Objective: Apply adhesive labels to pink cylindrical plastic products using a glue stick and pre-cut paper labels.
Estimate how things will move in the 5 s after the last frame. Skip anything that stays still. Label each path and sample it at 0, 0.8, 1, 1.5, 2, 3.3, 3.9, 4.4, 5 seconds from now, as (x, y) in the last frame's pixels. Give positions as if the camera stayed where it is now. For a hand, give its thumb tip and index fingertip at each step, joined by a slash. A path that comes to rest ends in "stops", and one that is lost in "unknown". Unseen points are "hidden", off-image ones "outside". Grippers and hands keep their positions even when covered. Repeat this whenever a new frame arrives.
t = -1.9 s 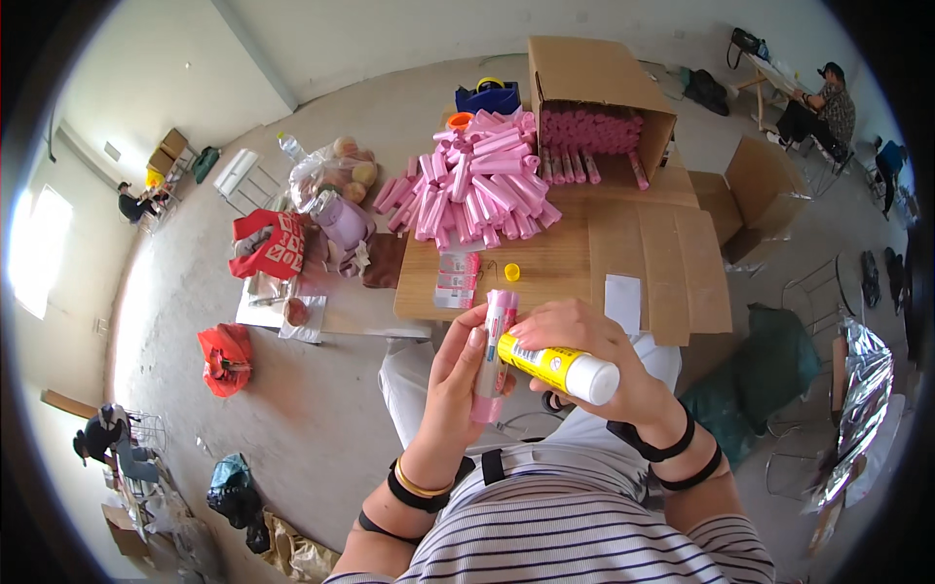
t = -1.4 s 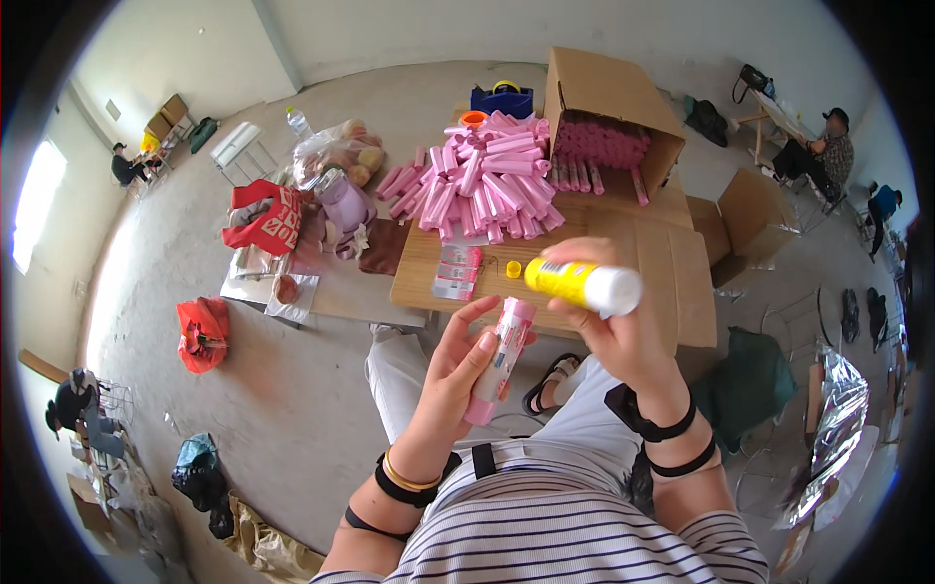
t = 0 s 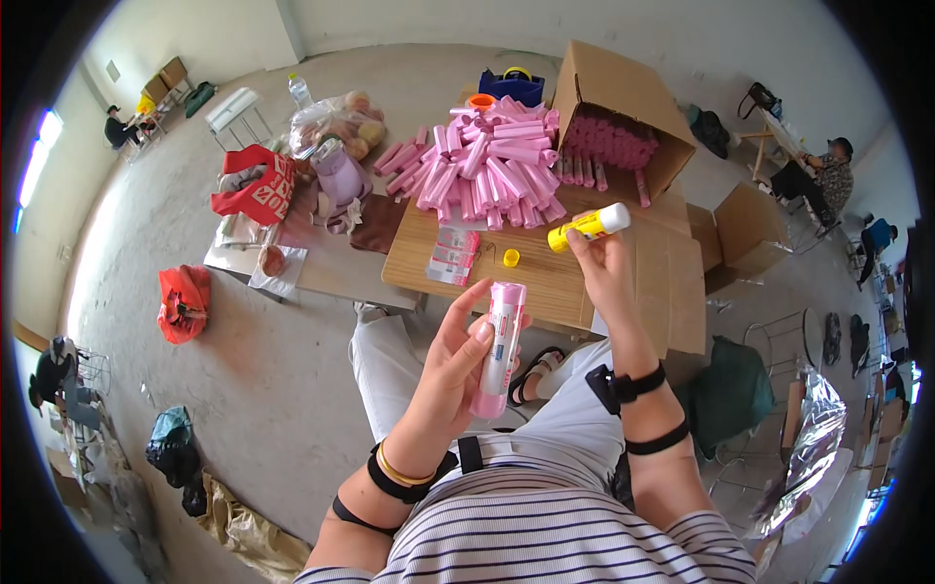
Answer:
yellow and white glue stick: (589, 228) (564, 254) stops
pink tube with printed label: (500, 350) (505, 303) (521, 313) (515, 367) (490, 398) (580, 320) (874, 394) (662, 306) (636, 234)
left hand: (487, 324)/(489, 283) (488, 284)/(496, 261) (505, 292)/(512, 267) (506, 338)/(506, 290) (475, 366)/(489, 309) (508, 364)/(493, 365) (431, 339)/(423, 335) (467, 295)/(471, 350) (485, 311)/(485, 306)
right hand: (568, 240)/(574, 233) (567, 276)/(577, 270) (566, 288)/(563, 269) (528, 325)/(542, 275) (549, 304)/(549, 294) (568, 327)/(558, 291) (872, 386)/(868, 337) (651, 322)/(654, 315) (632, 229)/(626, 241)

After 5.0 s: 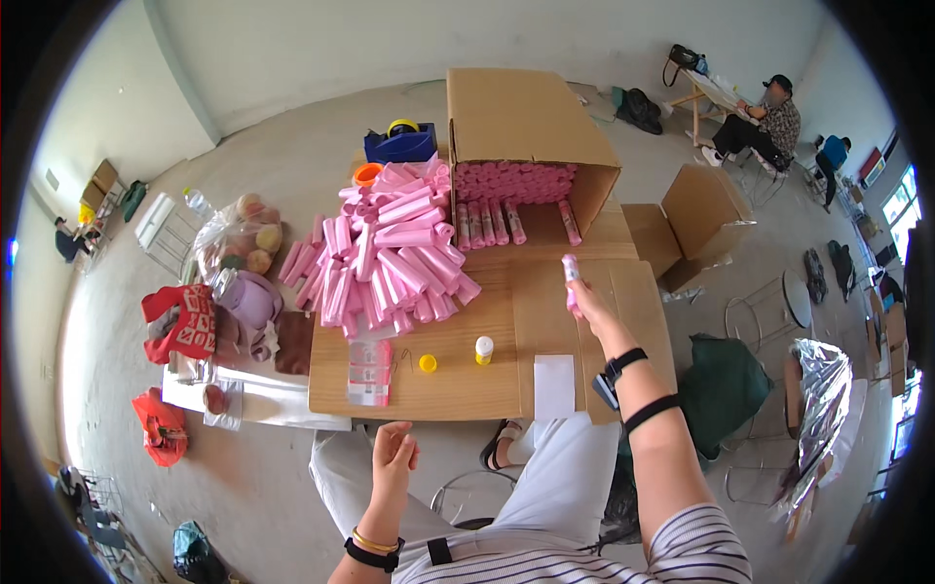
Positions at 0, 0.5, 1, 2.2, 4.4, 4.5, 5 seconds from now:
pink tube with printed label: (573, 285) (541, 231) (528, 224) stops
pink plastic tube: hidden hidden (387, 261) (454, 514) (460, 542) (466, 536) (529, 497)
left hand: (411, 435)/(411, 427) (401, 419)/(398, 411) (406, 284)/(410, 261) (479, 527)/(471, 485) (475, 564)/(474, 543) (474, 557)/(471, 536) (500, 515)/(502, 501)
right hand: (567, 278)/(565, 291) (532, 235)/(536, 221) (550, 341)/(545, 340) (484, 517)/(470, 510) (471, 520)/(487, 515) (473, 514)/(489, 510) (554, 500)/(547, 487)

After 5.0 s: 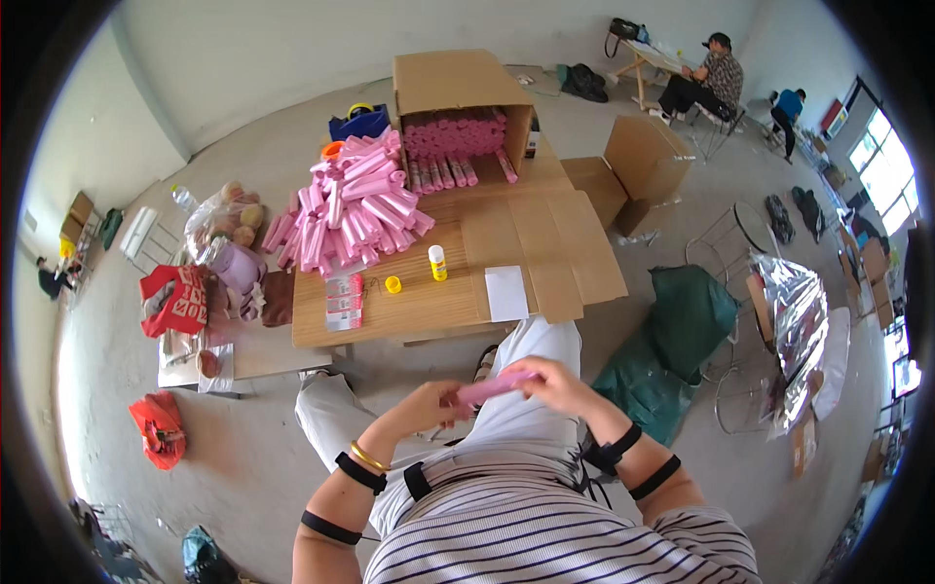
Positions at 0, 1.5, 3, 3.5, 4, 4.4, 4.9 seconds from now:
pink plastic tube: (494, 387) (531, 279) (429, 349) (420, 349) (425, 352) (421, 349) (445, 359)
pink and white paper label: (505, 293) (507, 288) (412, 338) (410, 335) (417, 343) (416, 346) (435, 358)
left hand: (469, 409)/(471, 400) (505, 298)/(500, 301) (422, 353)/(437, 344) (415, 358)/(440, 346) (422, 354)/(433, 340) (419, 347)/(431, 344) (426, 365)/(425, 344)
right hand: (517, 383)/(508, 373) (547, 286)/(540, 285) (463, 355)/(455, 337) (477, 359)/(470, 335) (485, 347)/(478, 334) (471, 363)/(470, 330) (476, 363)/(478, 340)

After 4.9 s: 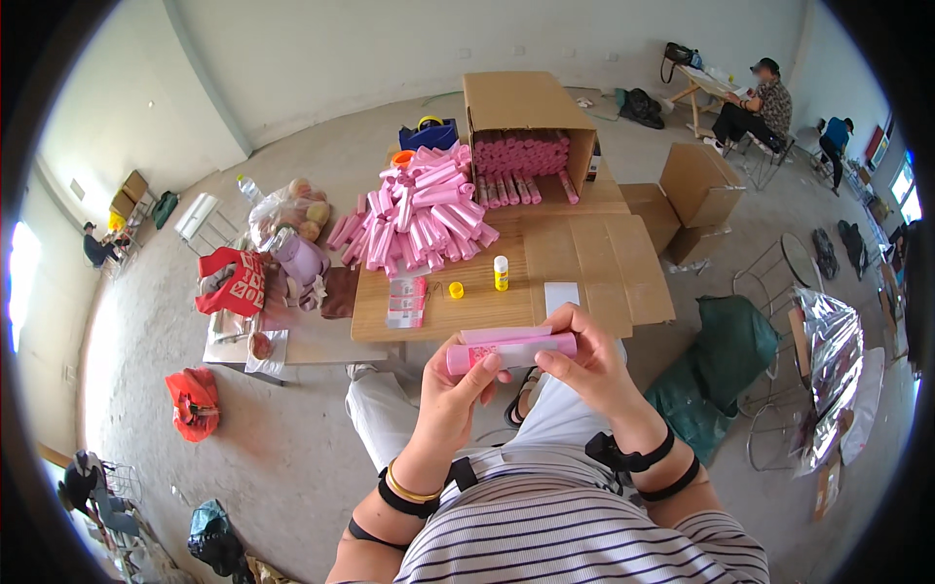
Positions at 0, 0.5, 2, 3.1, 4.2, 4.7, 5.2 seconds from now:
pink plastic tube: (511, 352) (514, 366) (507, 376) (515, 390) (522, 401) (517, 391) (504, 390)
pink and white paper label: (507, 346) (513, 360) (507, 376) (518, 388) (530, 399) (521, 392) (507, 391)
left hand: (494, 355)/(494, 338) (497, 369)/(490, 364) (492, 379)/(482, 368) (510, 399)/(493, 386) (524, 424)/(506, 401) (508, 400)/(486, 383) (482, 395)/(468, 375)
right hand: (539, 357)/(543, 338) (537, 360)/(536, 350) (533, 369)/(519, 362) (552, 384)/(528, 386) (571, 386)/(542, 393) (548, 406)/(533, 386) (532, 402)/(522, 374)

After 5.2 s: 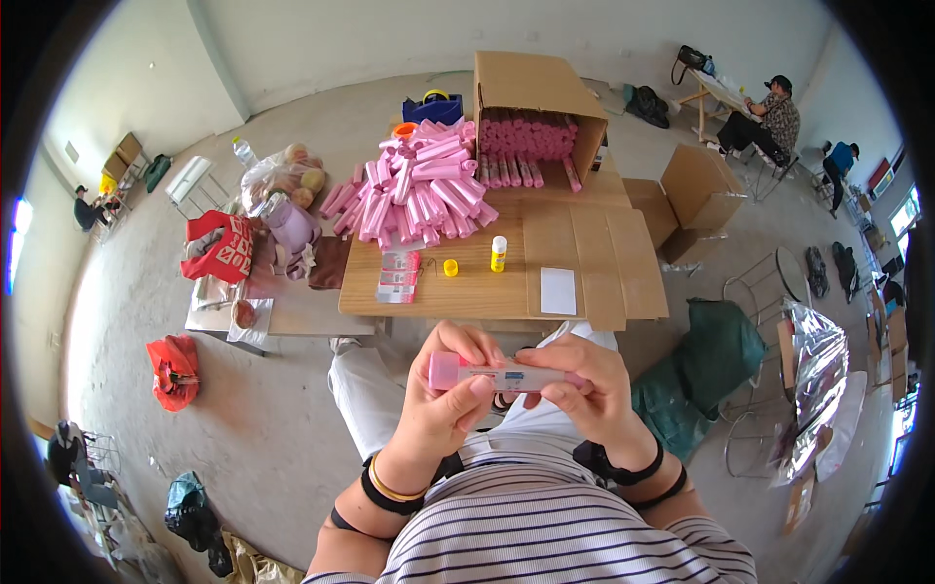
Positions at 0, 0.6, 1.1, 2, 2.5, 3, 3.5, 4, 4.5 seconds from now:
yellow and white glue stick: (498, 254) (498, 254) (498, 254) (503, 250) (506, 240) (544, 251) (507, 349) (547, 310) (510, 273)
pink plastic tube: (508, 377) (491, 333) (472, 290) (424, 275) (441, 313) (442, 340) (423, 323) (415, 320) (407, 302)
pink and white paper label: (511, 378) (497, 335) (473, 291) (424, 275) (441, 314) (443, 343) (423, 324) (415, 322) (407, 305)
left hand: (486, 381)/(471, 359) (470, 329)/(459, 315) (457, 296)/(470, 292) (410, 276)/(450, 285) (432, 301)/(469, 306) (430, 324)/(472, 319) (403, 312)/(432, 293) (391, 308)/(439, 316) (384, 298)/(443, 299)
right hand: (535, 390)/(527, 360) (510, 370)/(510, 336) (482, 326)/(504, 312) (482, 289)/(480, 268) (481, 277)/(481, 250) (494, 283)/(501, 247) (463, 368)/(465, 338) (503, 333)/(509, 313) (501, 289)/(511, 279)

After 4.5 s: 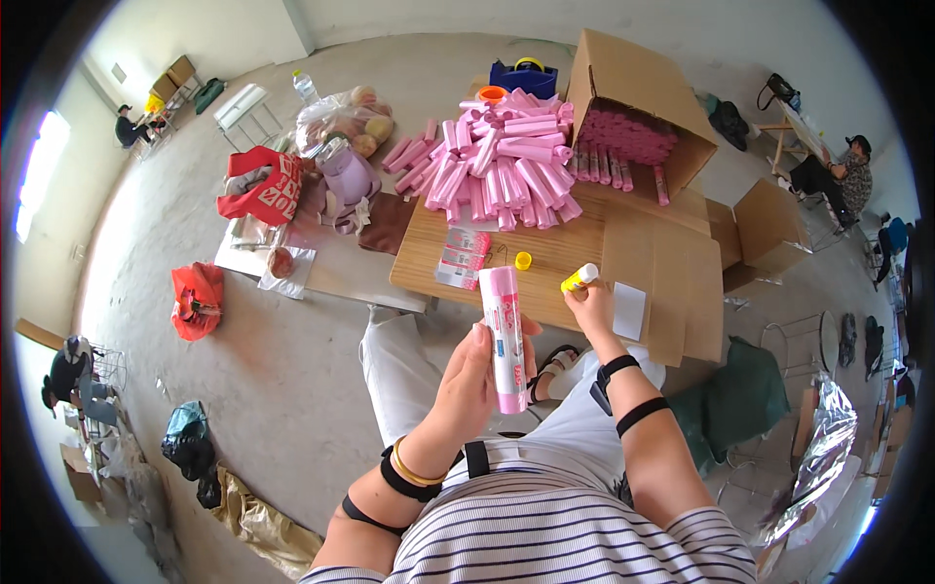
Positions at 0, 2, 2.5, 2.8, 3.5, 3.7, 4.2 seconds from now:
pink plastic tube: (505, 339) (587, 351) (664, 255) (646, 202) (635, 176) stops
pink and white paper label: (505, 343) (587, 351) (666, 251) (647, 201) (635, 176) stops
pink plastic tube: hidden hidden hidden hidden (438, 180) (439, 185) (547, 306)
left hand: (471, 321)/(535, 327) (497, 326)/(509, 317) (487, 322)/(493, 316) (481, 320)/(484, 317) (451, 201)/(439, 190) (447, 198)/(448, 197) (537, 328)/(528, 293)
right hand: (567, 292)/(580, 284) (582, 364)/(585, 345) (660, 249)/(655, 257) (640, 209)/(646, 212) (655, 288)/(652, 290) (638, 299)/(634, 302) (560, 295)/(564, 273)

